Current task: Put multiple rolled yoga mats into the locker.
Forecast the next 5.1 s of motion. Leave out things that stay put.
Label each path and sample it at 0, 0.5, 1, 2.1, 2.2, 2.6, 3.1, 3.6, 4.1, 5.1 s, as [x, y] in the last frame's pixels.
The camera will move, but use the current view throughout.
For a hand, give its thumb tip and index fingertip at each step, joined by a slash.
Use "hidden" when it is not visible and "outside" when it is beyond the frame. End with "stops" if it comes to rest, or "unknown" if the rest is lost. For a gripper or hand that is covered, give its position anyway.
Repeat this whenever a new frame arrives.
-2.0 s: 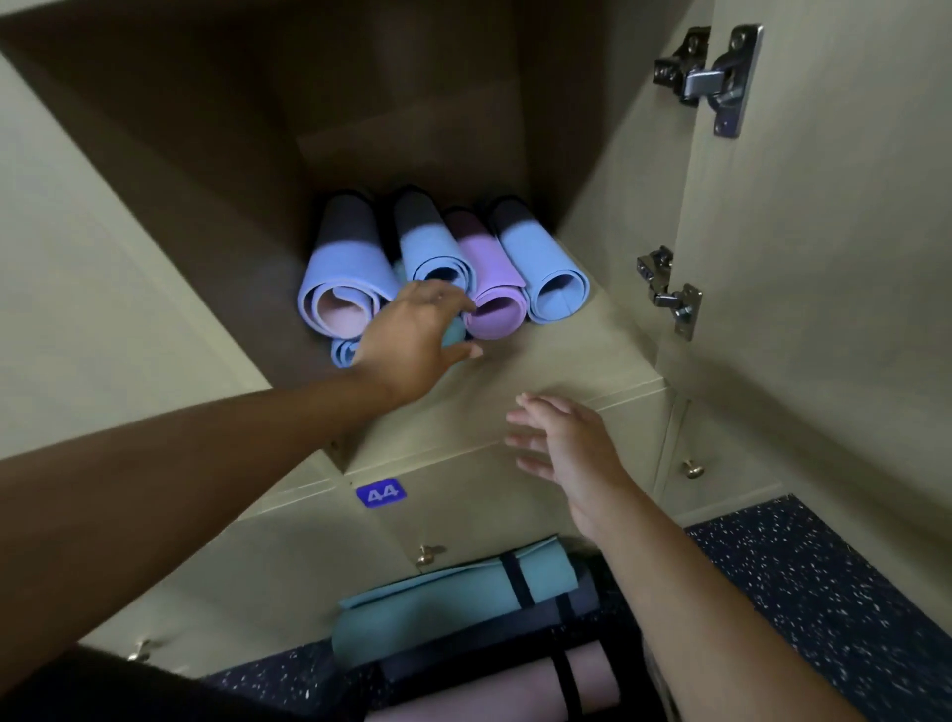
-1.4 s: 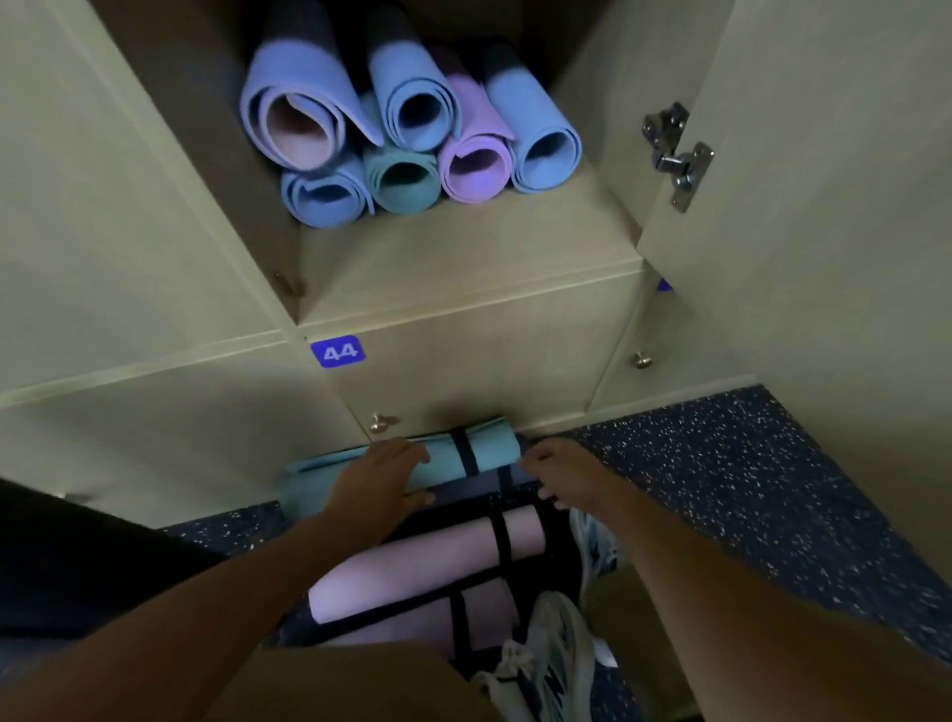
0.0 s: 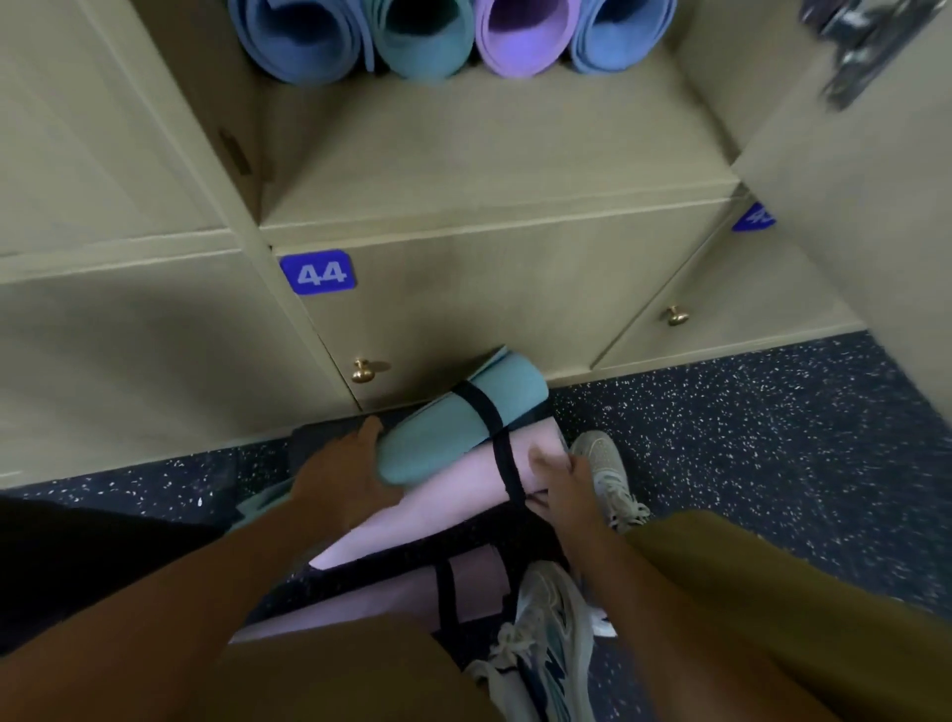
teal rolled yoga mat: [409, 450] [464, 494] [505, 544] outside outside outside outside outside outside outside
pink rolled yoga mat: [443, 499] [593, 530] [690, 536] [918, 35] [910, 18] outside outside outside outside outside
left hand: [412, 494]/[383, 444] [492, 554]/[439, 429] [533, 524]/[496, 403] outside outside outside outside outside outside outside
right hand: [531, 450]/[550, 453] [699, 353]/[756, 317] [912, 258]/[692, 312] [810, 115]/[722, 104] [810, 99]/[728, 94] [859, 71]/[828, 57] [934, 69]/[911, 34] [936, 74]/[924, 35] [943, 72]/[912, 42] outside/[798, 26]

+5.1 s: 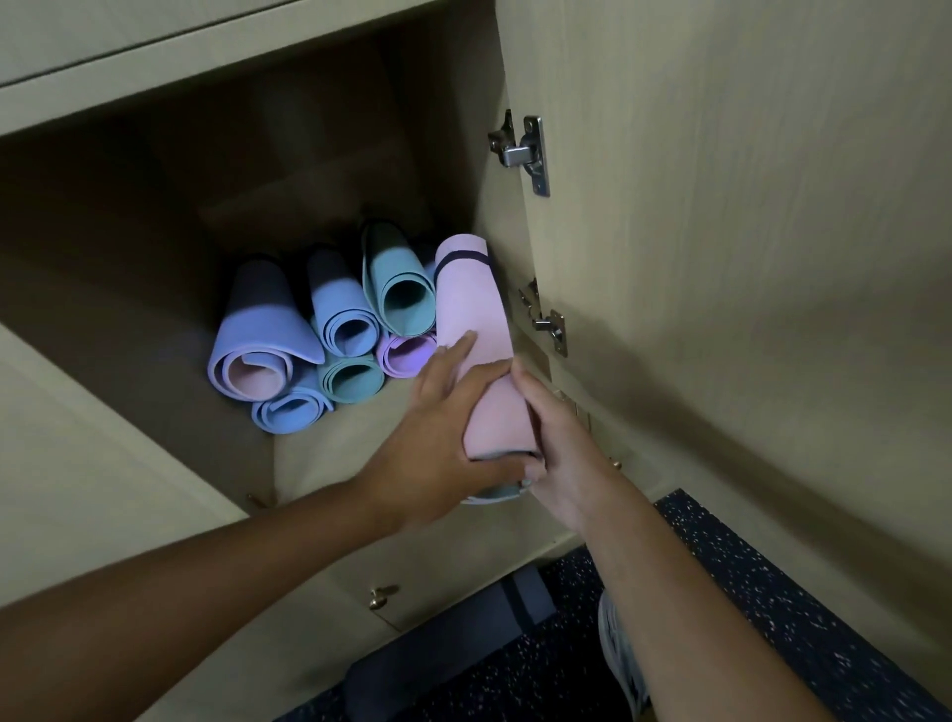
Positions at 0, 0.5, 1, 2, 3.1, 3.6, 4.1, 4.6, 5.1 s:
pink rolled yoga mat: [480, 357] [461, 296] [449, 242] [443, 254] stops
gray rolled mat with black strap: [451, 643] [451, 643] [451, 643] [451, 643] [451, 643] [448, 647] [459, 673] [452, 648] [379, 655]
left hand: [540, 471]/[519, 359] [509, 368]/[501, 318] [503, 280]/[484, 251] [480, 334]/[471, 319] [421, 707]/[401, 658] [422, 704]/[398, 642] outside/[416, 677] outside/[430, 653] outside/[349, 636]
right hand: [509, 363]/[475, 374] [521, 357]/[495, 360] [505, 376]/[509, 368] [509, 440]/[523, 420] outside outside [530, 673]/[533, 655] [540, 606]/[535, 579] [530, 588]/[521, 541]

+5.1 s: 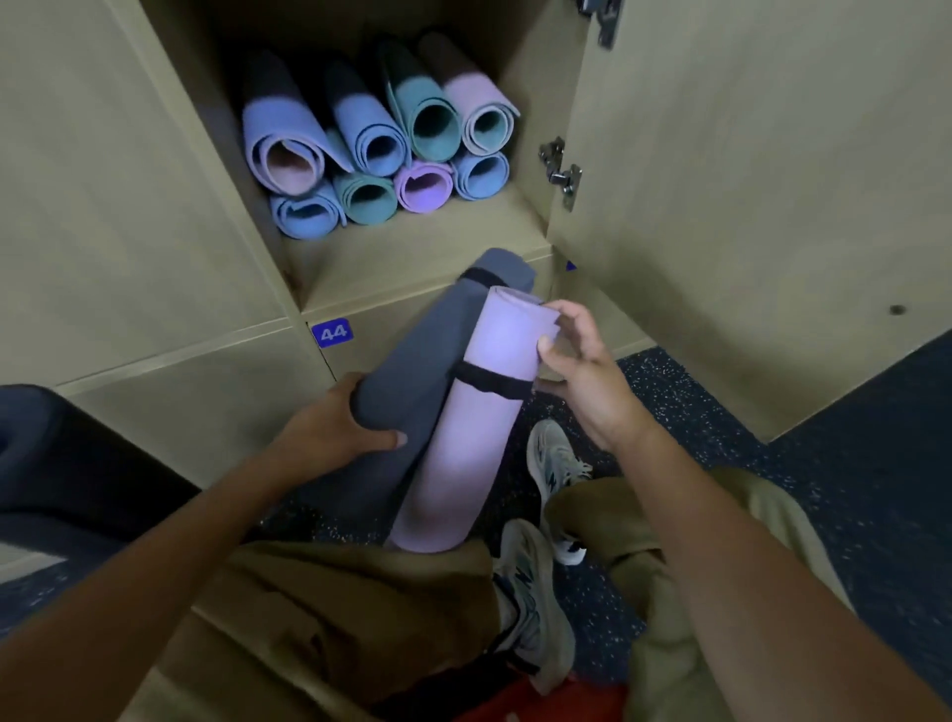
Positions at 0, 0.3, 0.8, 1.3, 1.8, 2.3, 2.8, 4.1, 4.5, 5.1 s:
gray rolled mat with black strap: [409, 390] [429, 400] [461, 430] [476, 357] [440, 295] [379, 239] [350, 130] [270, 38] [254, 29] [251, 51]
lavender rolled yoga mat: [473, 424] [493, 488] [552, 491] [567, 426] [524, 364] [486, 276] [489, 221] [446, 246] [455, 239] [469, 230]
left hand: [412, 443]/[380, 382] [445, 447]/[411, 394] [489, 464]/[445, 439] [502, 401]/[454, 384] [454, 315]/[446, 347] [398, 246]/[359, 246] [408, 149]/[313, 103] [319, 107]/[299, 65] [308, 73]/[276, 39] [422, 155]/[401, 143]
right hand: [538, 343]/[537, 313] [561, 300]/[566, 290] [584, 329]/[575, 370] [549, 366]/[587, 344] [535, 323]/[514, 312] [502, 254]/[470, 271] [486, 217]/[475, 198] [439, 236]/[432, 213] [440, 232]/[443, 205] [456, 221]/[454, 201]

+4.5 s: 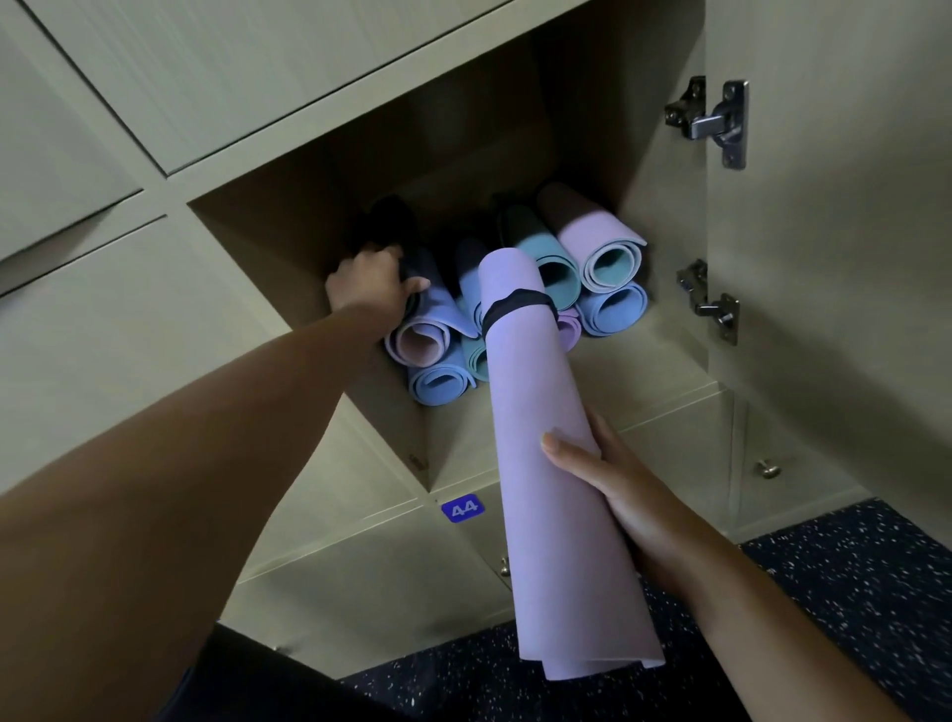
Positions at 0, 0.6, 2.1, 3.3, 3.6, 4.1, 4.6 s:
gray rolled mat with black strap: [384, 250] [385, 270] stops
lavender rolled yoga mat: [550, 462] [563, 442] [472, 239] [465, 239] [453, 242] [444, 269] [444, 269]
wooden locker door number 37: [840, 246] [840, 246] [840, 246] [840, 246] [840, 246] [840, 246] outside
left hand: [421, 276]/[396, 256] [515, 346]/[498, 331] [493, 262]/[461, 220] [505, 292]/[498, 248] [511, 292]/[494, 258] [506, 593]/[488, 541] outside
right hand: [538, 442]/[548, 392] [558, 423]/[561, 385] [580, 430]/[587, 407] [579, 442]/[579, 419] [579, 453]/[578, 426] [758, 631]/[735, 558] outside

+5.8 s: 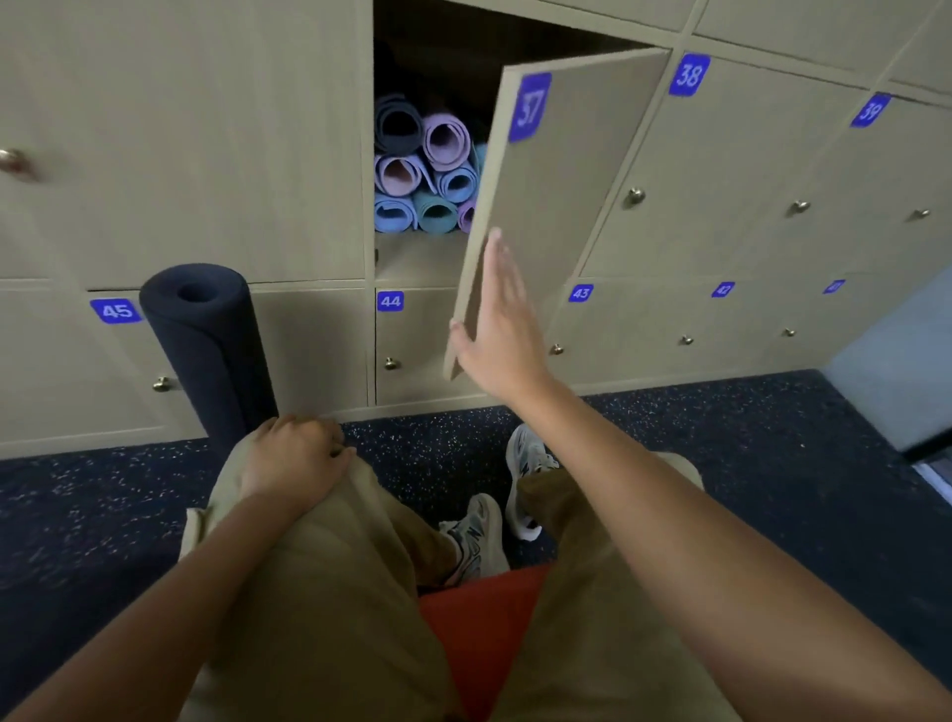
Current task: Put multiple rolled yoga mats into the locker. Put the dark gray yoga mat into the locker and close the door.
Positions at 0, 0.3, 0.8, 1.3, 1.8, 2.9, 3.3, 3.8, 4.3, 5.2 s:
large dark gray rolled yoga mat: [220, 365] [220, 365] [220, 365] [227, 387] [231, 368] [524, 358] [541, 360] [548, 354] [546, 368] [568, 379]
wooden locker door number 37: [543, 216] [525, 181] [527, 147] [520, 153] [505, 191] stops
wooden locker door number 43: [617, 335] [617, 335] [617, 335] [617, 335] [617, 335] [617, 335] [633, 318] [629, 323] [648, 363] [737, 387]
left hand: [350, 445]/[340, 452] [347, 432]/[337, 436] [348, 417]/[339, 414] [254, 275]/[230, 258] [266, 295]/[217, 257] [580, 307]/[570, 271] [606, 305]/[590, 272] [619, 297]/[601, 270] [621, 315]/[598, 281] [653, 339]/[636, 296]
right hand: [455, 317]/[502, 233] [381, 280]/[410, 198] [375, 234]/[381, 151] [391, 243]/[384, 162] [455, 315]/[445, 247] [599, 362]/[604, 322] [573, 363]/[562, 339] [561, 371]/[555, 353] [619, 404]/[624, 416] [659, 397]/[657, 426]

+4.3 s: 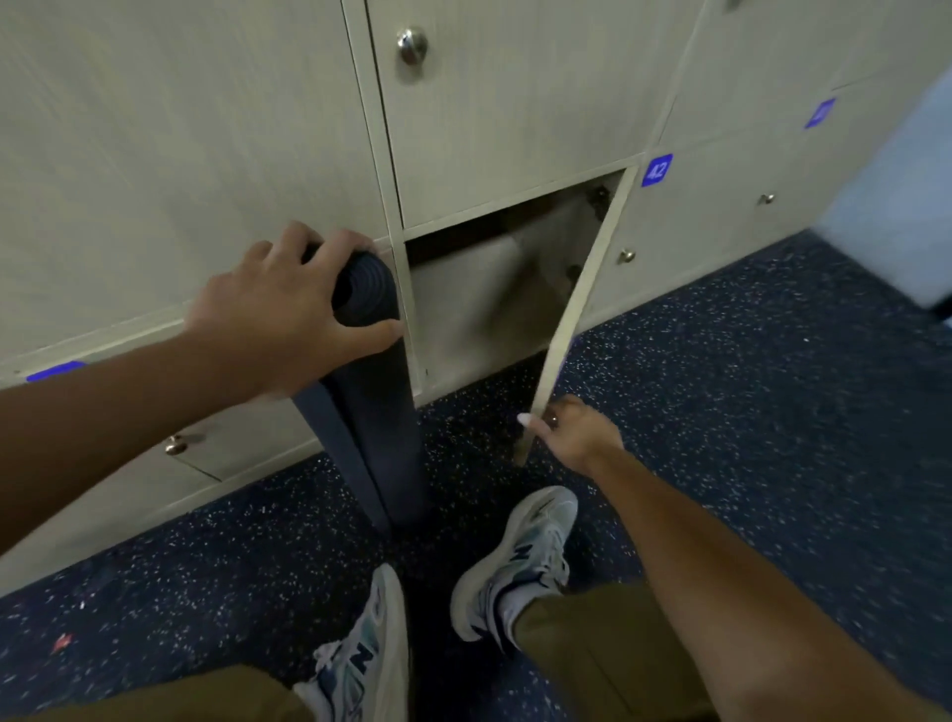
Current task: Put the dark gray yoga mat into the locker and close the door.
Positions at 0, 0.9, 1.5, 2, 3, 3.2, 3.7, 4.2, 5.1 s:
large dark gray rolled yoga mat: [372, 409] [409, 430] [434, 534] [479, 461] [497, 305] [484, 284] [446, 254] [451, 255] [492, 272]
wooden locker door number 43: [573, 313] [708, 302] [708, 302] [708, 302] [708, 302] [708, 302] [708, 302] [708, 302] [700, 303]
left hand: [406, 324]/[369, 250] [487, 354]/[449, 261] [591, 527]/[519, 434] [490, 407]/[470, 414] [521, 326]/[470, 316] [511, 297]/[460, 280] [469, 278]/[422, 252] [464, 322]/[432, 269] [606, 410]/[608, 404]
right hand: [523, 411]/[544, 415] [573, 395]/[588, 429] [469, 446]/[424, 525] [492, 391]/[480, 428] [520, 344]/[525, 355] [530, 384]/[539, 384] [536, 377]/[539, 375] [540, 372]/[544, 367] [766, 283]/[806, 223]

